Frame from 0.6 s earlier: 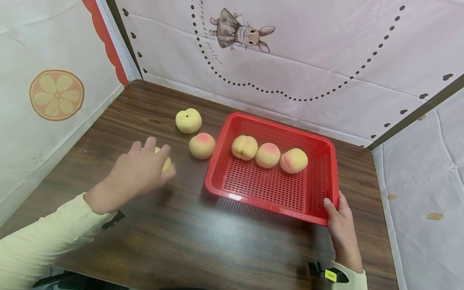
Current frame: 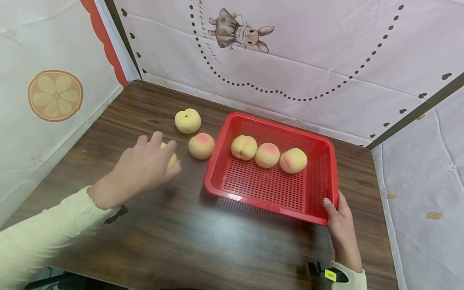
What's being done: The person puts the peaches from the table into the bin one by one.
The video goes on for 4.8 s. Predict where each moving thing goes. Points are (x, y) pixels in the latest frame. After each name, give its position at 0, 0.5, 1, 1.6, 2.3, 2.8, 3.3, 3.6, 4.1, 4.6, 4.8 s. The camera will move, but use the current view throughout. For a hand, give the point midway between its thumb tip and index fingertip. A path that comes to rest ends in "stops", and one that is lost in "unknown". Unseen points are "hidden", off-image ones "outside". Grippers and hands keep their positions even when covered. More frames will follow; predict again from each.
yellow peach: (165, 157) (176, 154) (193, 153) (213, 151) (238, 152) (253, 156) (256, 160) (253, 164) (250, 170) (246, 174) (244, 176)
left hand: (162, 160) (175, 156) (193, 156) (211, 154) (235, 155) (249, 159) (254, 164) (251, 167) (249, 175) (244, 185) (240, 187)

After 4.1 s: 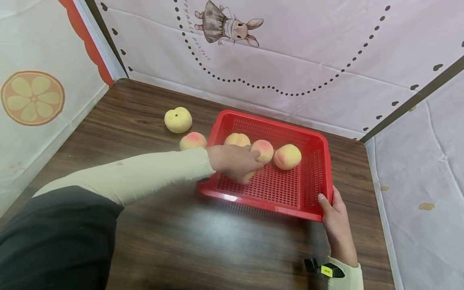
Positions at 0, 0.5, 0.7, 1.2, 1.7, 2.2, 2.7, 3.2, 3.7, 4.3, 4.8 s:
yellow peach: (243, 169) (238, 174) (237, 175) (234, 177) (232, 178) (229, 179) stops
left hand: (242, 174) (237, 184) (233, 187) (230, 188) (227, 188) (225, 187) (237, 187) (244, 175) (236, 146) (213, 121) (197, 104)

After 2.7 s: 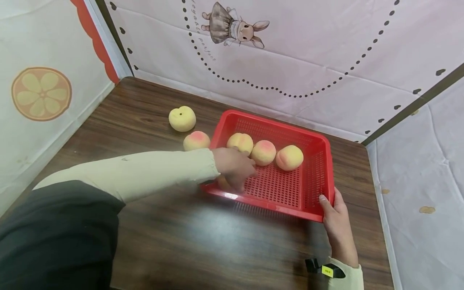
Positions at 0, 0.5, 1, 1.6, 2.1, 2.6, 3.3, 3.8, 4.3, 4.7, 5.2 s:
left hand: (240, 186) (247, 174) (240, 145) (218, 121) (202, 104) (194, 99) (192, 111) (188, 118) (184, 116) (184, 115) (185, 111)

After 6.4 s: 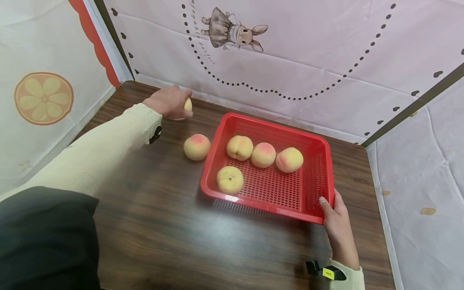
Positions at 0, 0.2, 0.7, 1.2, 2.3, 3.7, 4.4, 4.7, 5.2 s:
yellow peach: (179, 106) (179, 105) (184, 105) (194, 106) (225, 119) (258, 143) (268, 157) (267, 163) (264, 169)
left hand: (180, 108) (180, 107) (185, 109) (195, 109) (226, 124) (254, 147) (266, 162) (266, 166) (260, 170)

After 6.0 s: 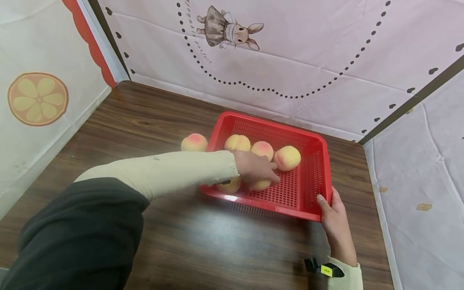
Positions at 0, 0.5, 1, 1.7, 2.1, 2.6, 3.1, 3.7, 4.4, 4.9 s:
left hand: (267, 178) (263, 184) (253, 190) (253, 192) (251, 190) (249, 191) (255, 191) (264, 192) (268, 177) (257, 147)

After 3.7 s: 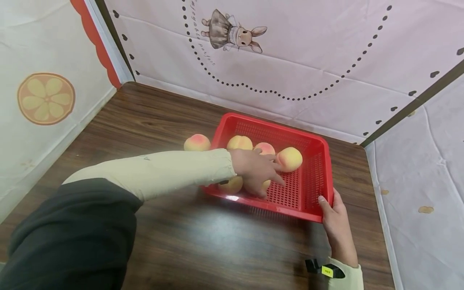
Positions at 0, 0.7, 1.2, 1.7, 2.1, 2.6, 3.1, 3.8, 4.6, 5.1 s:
left hand: (266, 192) (270, 177) (260, 148) (224, 119) (203, 117) (202, 131) (205, 139) (204, 149) stops

